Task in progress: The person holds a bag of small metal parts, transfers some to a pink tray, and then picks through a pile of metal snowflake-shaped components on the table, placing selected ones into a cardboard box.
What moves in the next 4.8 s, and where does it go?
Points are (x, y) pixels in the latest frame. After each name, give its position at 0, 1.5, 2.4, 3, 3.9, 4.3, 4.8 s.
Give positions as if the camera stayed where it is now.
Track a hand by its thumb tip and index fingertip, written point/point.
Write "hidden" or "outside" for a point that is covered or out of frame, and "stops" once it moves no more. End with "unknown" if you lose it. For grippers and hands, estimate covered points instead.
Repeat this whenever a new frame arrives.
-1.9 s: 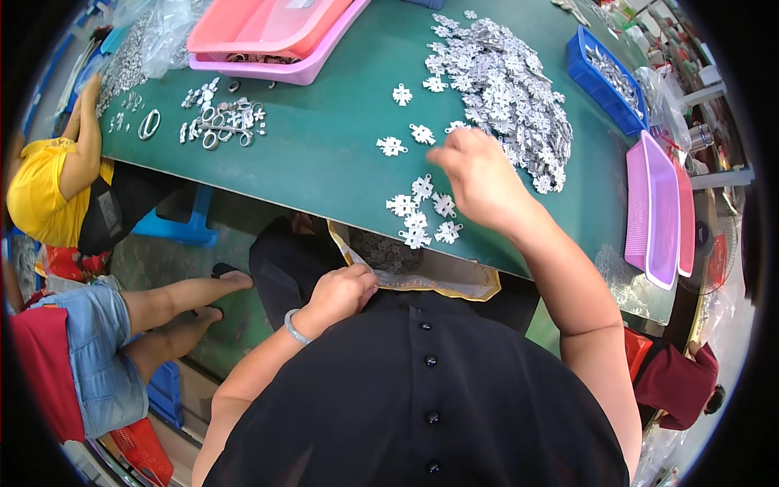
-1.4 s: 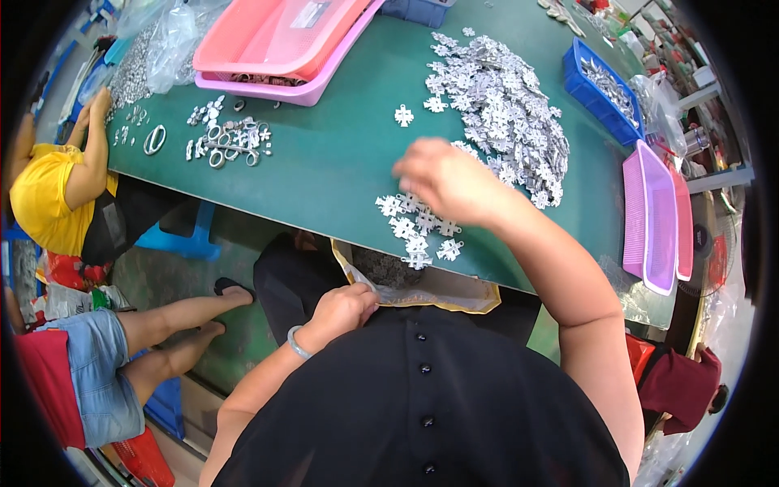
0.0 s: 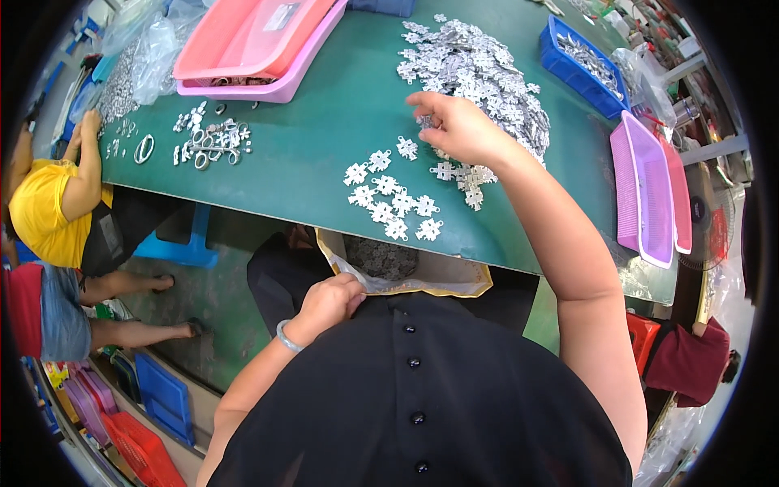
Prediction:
right hand: (421, 132)/(408, 99) (438, 155)/(433, 143) (485, 212)/(476, 200) (485, 202)/(474, 191) (463, 215)/(459, 186) (457, 217)/(454, 192) (501, 180)/(504, 170)

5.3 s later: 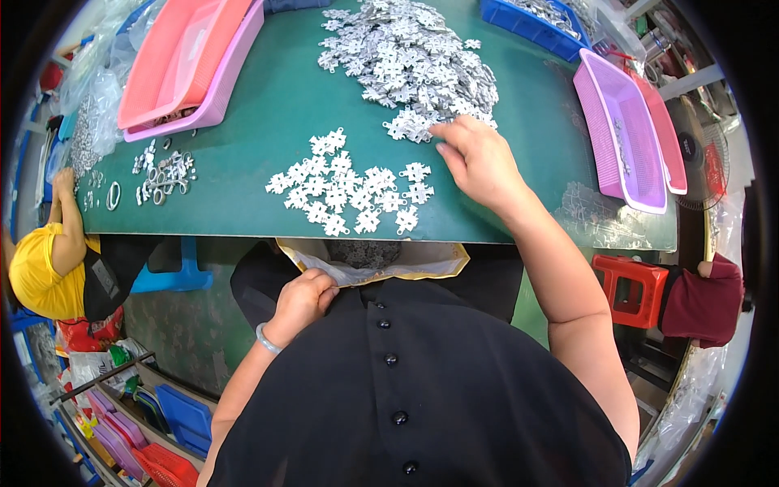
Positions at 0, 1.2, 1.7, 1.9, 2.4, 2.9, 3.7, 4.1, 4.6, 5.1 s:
metal snowflake piece: hidden (421, 140) (422, 149) (419, 149) (439, 141) (438, 144) (454, 140) stops
right hand: (441, 148)/(432, 132) (437, 161)/(430, 144) (435, 165)/(433, 149) (429, 161)/(435, 151) (447, 142)/(443, 152) (449, 145)/(442, 156) (465, 145)/(467, 149) (456, 150)/(457, 130) (449, 143)/(460, 129) (447, 142)/(462, 128)

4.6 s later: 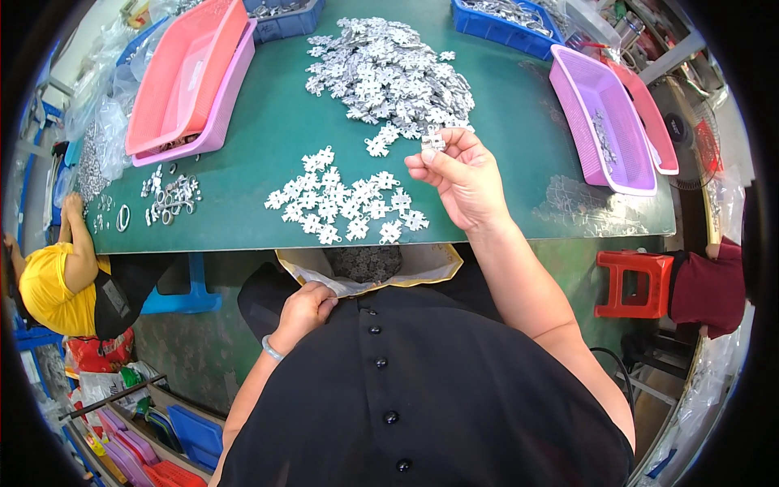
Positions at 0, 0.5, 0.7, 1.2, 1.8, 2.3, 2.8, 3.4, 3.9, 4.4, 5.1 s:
yellow-rimmed sack of metal parts: (369, 269) (369, 268) (369, 268) (369, 269) (369, 270) (371, 271) (371, 271) (369, 271) (352, 273) (360, 266) (364, 265)
metal snowflake piece: (433, 142) (434, 142) (433, 142) (408, 185) (386, 184) hidden hidden hidden hidden hidden hidden
right hand: (426, 151)/(436, 137) (425, 149)/(439, 135) (424, 151)/(438, 136) (413, 189)/(412, 177) (390, 174)/(383, 161) (402, 161)/(396, 137) (404, 163)/(394, 145) (390, 168)/(371, 146) (361, 256)/(354, 223) (288, 227)/(279, 178) (372, 181)/(367, 150)

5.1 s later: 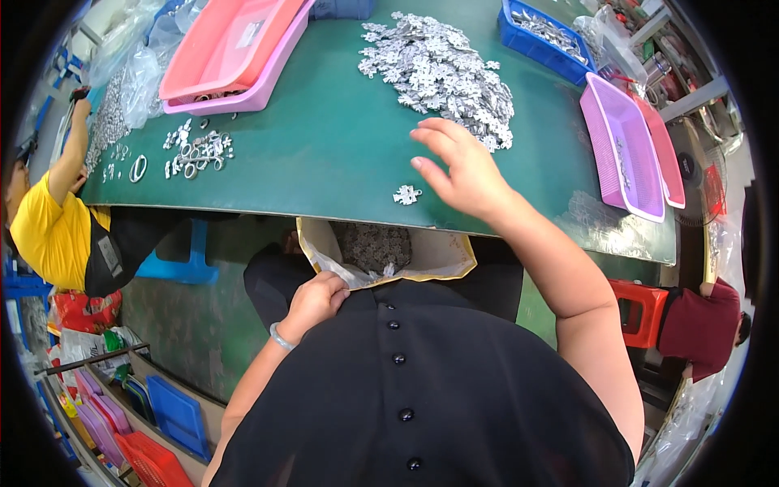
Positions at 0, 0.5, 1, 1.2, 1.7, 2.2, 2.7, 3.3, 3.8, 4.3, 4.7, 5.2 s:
metal snowflake piece: hidden hidden hidden hidden hidden hidden (425, 197) (430, 199) (430, 196) (430, 194) (453, 192) (455, 195)
right hand: (415, 165)/(414, 135) (467, 103)/(489, 70) (400, 139)/(411, 104) (381, 160)/(380, 124) (442, 172)/(430, 151) (416, 196)/(414, 168) (448, 203)/(442, 194) (433, 188)/(431, 183) (413, 204)/(410, 191) (428, 202)/(430, 185) (437, 191)/(444, 174) (478, 171)/(472, 164)

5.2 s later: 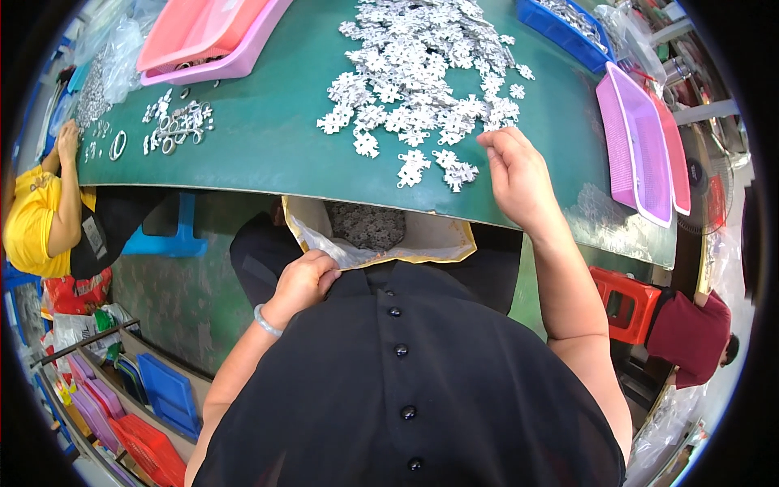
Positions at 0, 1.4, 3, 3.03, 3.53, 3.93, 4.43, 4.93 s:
metal snowflake piece: (460, 177) (442, 201) (429, 207) stops
right hand: (488, 152)/(482, 143) (444, 217)/(449, 176) (390, 138)/(378, 123) (395, 141)/(379, 129) (399, 162)/(388, 147) (388, 155)/(391, 133) (393, 181)/(389, 153) (411, 143)/(405, 120)

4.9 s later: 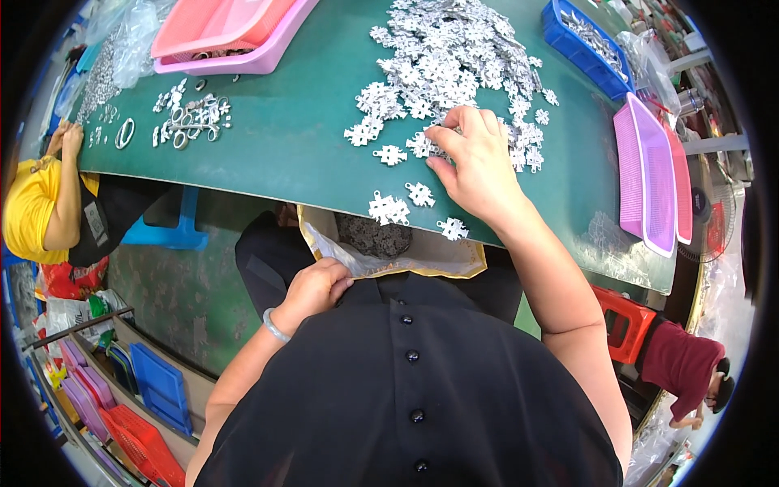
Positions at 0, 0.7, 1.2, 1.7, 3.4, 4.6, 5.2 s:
metal snowflake piece: hidden hidden hidden hidden hidden (364, 157) (393, 155)
right hand: (436, 160)/(433, 137) (457, 155)/(446, 132) (459, 184)/(458, 159) (465, 166)/(458, 147) (452, 186)/(442, 158) (384, 191)/(377, 173) (398, 162)/(401, 148)

